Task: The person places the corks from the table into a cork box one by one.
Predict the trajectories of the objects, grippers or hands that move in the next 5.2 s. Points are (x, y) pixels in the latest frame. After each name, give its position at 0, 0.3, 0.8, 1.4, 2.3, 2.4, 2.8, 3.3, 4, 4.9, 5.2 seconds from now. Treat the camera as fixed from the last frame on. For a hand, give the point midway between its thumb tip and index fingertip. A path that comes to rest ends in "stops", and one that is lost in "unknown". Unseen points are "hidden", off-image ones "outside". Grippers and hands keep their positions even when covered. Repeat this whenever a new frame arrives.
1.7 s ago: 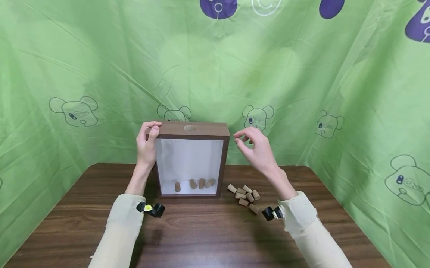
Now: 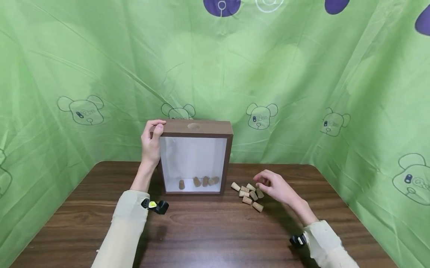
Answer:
tan cork: (259, 194) (259, 194) (260, 194) (261, 194) (258, 184) (257, 182) (255, 176) (254, 161) (249, 140) (225, 126) (213, 123)
right hand: (256, 184) (256, 190) (258, 195) (259, 196) (255, 185) (254, 183) (252, 176) (251, 162) (246, 139) (223, 125) (209, 122)

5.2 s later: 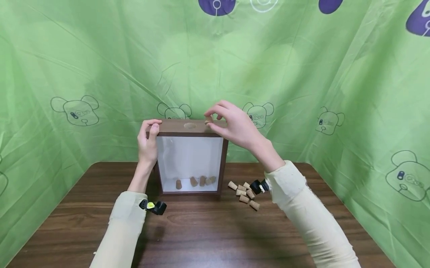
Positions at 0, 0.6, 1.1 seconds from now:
tan cork: (209, 121) (187, 123) (189, 164)
right hand: (205, 121) (183, 123) (189, 123)

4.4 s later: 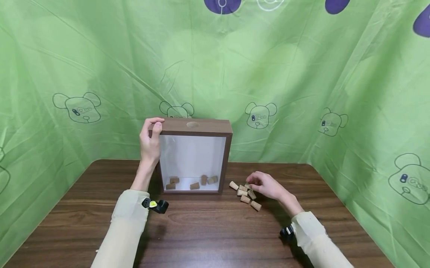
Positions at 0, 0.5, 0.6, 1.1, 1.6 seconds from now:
tan cork: (249, 186) (249, 186) (249, 186) (250, 182) (249, 171)
right hand: (248, 185) (247, 185) (247, 185) (249, 181) (249, 171)

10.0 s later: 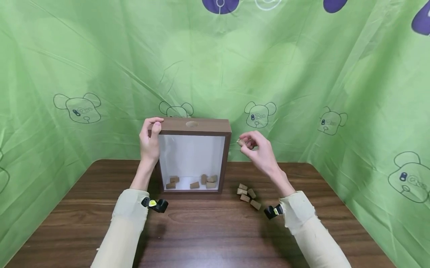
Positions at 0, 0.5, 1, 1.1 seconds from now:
tan cork: (241, 143) (242, 124) (222, 113) (216, 111)
right hand: (241, 143) (242, 124) (222, 113) (216, 112)

